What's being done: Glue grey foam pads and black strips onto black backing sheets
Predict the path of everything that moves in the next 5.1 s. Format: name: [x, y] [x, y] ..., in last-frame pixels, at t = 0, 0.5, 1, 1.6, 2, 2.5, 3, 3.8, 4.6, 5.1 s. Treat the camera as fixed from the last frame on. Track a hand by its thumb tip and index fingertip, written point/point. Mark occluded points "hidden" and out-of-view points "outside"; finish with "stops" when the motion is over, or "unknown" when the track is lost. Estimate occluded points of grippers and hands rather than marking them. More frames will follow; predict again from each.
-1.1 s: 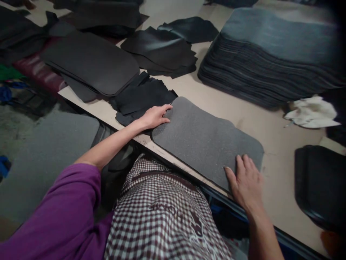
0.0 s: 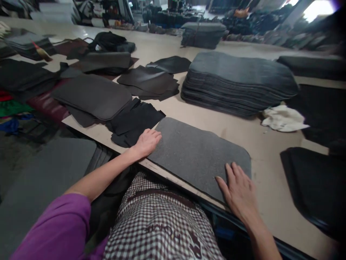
left hand: [160, 141]/[162, 139] [184, 169]/[183, 148] [200, 165]/[198, 145] [178, 134]/[175, 121] [186, 150]/[186, 136] [205, 165]/[214, 160] [204, 169]/[219, 162] [221, 151]/[225, 141] [186, 170]/[195, 159] [188, 190]/[201, 177]
right hand: [219, 180]/[227, 165] [219, 179]/[227, 165] [220, 179]/[228, 164] [220, 179]/[228, 164] [220, 178]/[228, 165] [222, 176]/[226, 165] [187, 177]/[189, 161] [188, 175]/[189, 158] [200, 165]/[198, 154] [216, 168]/[208, 159]

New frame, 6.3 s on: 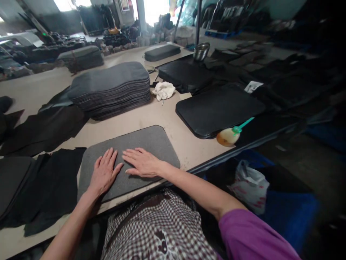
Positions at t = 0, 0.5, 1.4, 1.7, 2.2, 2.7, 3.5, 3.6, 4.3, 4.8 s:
glue bottle with green nozzle: [228, 136] [228, 136] [227, 136] [237, 137] [127, 146] [110, 153] [84, 164] [86, 158] [87, 152] [97, 147]
right hand: [127, 173]/[123, 157] [145, 142]/[145, 131] [221, 141]/[245, 135] [223, 138]/[239, 130] [126, 155]/[128, 136] unknown

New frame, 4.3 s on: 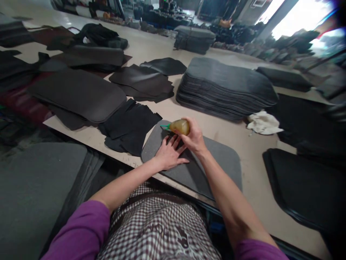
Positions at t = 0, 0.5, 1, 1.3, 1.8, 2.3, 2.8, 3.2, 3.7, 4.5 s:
glue bottle with green nozzle: [180, 127] [189, 130] [227, 144] [280, 172] [239, 145] [183, 121] [227, 137] [288, 169] [206, 169] [197, 176]
left hand: [189, 161]/[187, 145] [187, 157]/[184, 142] [185, 157]/[184, 143] [185, 157]/[184, 144] [184, 154]/[184, 142] [186, 155]/[185, 142] [184, 155]/[185, 143] [184, 154]/[185, 143] [155, 148]/[153, 145] [149, 151]/[148, 148]
right hand: [175, 131]/[181, 120] [186, 135]/[189, 122] [223, 148]/[228, 136] [271, 173]/[283, 161] [238, 147]/[247, 138] [179, 126]/[182, 113] [222, 141]/[228, 129] [278, 168]/[293, 158] [204, 172]/[211, 157] [191, 180]/[195, 164]

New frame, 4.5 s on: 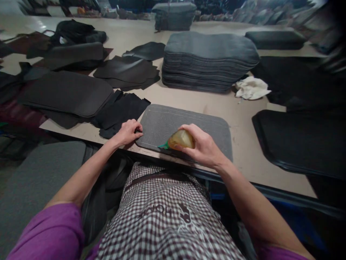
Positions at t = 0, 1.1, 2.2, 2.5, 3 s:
glue bottle with green nozzle: [181, 141] [279, 153] [291, 171] [198, 127] [158, 120]
left hand: [141, 134]/[141, 132] [185, 137]/[186, 129] [193, 141]/[195, 137] [189, 152]/[185, 138] [187, 152]/[184, 140]
right hand: [176, 145]/[178, 131] [288, 154]/[299, 148] [293, 163]/[295, 155] [198, 127]/[202, 119] [153, 122]/[160, 113]

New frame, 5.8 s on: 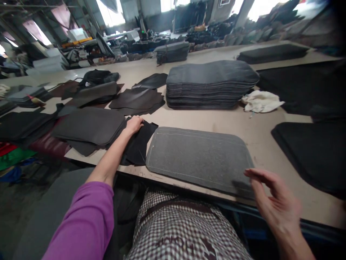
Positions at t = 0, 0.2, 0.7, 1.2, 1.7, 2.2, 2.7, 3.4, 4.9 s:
black fabric strip: hidden hidden [109, 101] [235, 209] [244, 194] [253, 203] [252, 208] [245, 210] [224, 167]
left hand: [144, 125]/[144, 123] [139, 121]/[140, 120] [106, 97]/[107, 97] [222, 166]/[223, 164] [235, 173]/[227, 168] [249, 175]/[240, 174] [247, 176]/[239, 176] [258, 196]/[237, 203] [213, 146]/[211, 143]
right hand: [249, 180]/[249, 173] [247, 180]/[245, 174] [218, 162]/[213, 157] [217, 188]/[201, 177] [240, 175]/[227, 180] [246, 176]/[234, 188] [245, 179]/[229, 187] [249, 220]/[248, 195] [239, 188]/[228, 189]

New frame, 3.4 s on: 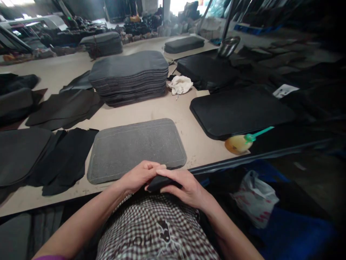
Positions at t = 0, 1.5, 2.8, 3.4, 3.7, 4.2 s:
black fabric strip: [159, 183] [158, 151] [158, 146] stops
left hand: [166, 167]/[158, 179] [151, 133]/[149, 131] [152, 122]/[153, 120] [156, 131]/[154, 126] stops
right hand: [163, 190]/[156, 171] [163, 164]/[160, 167] [162, 158]/[159, 162] [159, 161]/[160, 165] [158, 162]/[159, 165] [158, 166]/[156, 167]

